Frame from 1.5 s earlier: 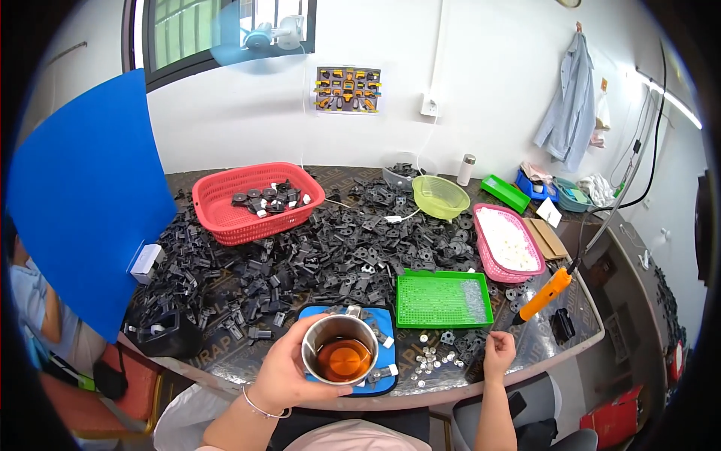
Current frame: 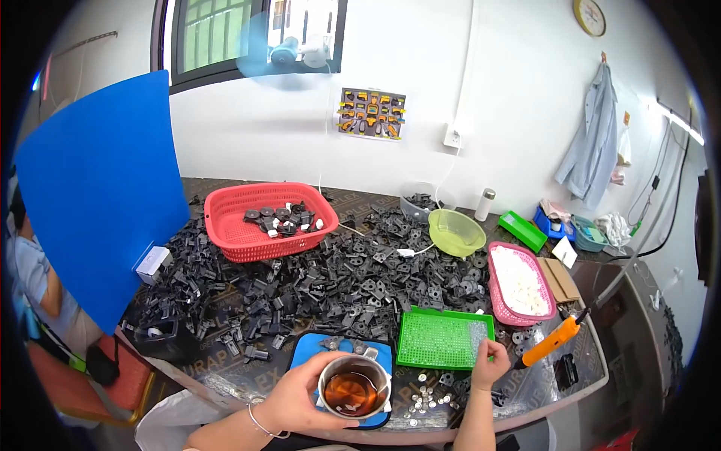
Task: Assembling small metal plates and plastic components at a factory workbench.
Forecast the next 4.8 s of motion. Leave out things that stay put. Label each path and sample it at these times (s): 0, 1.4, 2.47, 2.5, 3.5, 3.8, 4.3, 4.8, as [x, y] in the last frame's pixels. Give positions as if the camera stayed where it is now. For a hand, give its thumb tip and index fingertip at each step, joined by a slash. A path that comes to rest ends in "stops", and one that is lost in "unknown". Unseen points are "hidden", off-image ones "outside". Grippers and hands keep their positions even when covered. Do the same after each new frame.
stainless steel mug: [354, 387] [354, 397] outside outside [419, 432] [396, 438] [374, 408] [366, 434]
left hand: [356, 424]/[353, 354] [356, 440]/[356, 366] outside/[470, 446] outside/[468, 446] outside/[430, 396] outside/[408, 389] [364, 450]/[380, 356] outside/[378, 373]
right hand: [487, 338]/[488, 340] [492, 390]/[495, 392] [296, 424]/[271, 420] [300, 424]/[274, 420] [465, 404]/[456, 394] [493, 392]/[495, 392] stops

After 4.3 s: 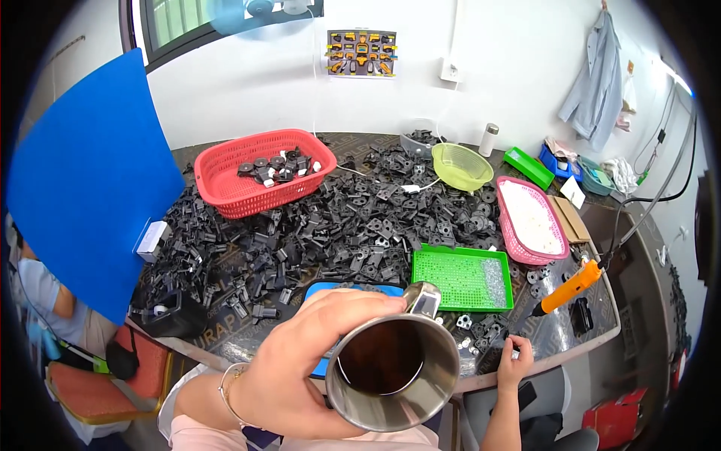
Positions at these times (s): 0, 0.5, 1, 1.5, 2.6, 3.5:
stainless steel mug: [392, 370] [385, 405] outside hidden hidden outside
left hand: [383, 420]/[396, 305] outside/[396, 328] outside unknown

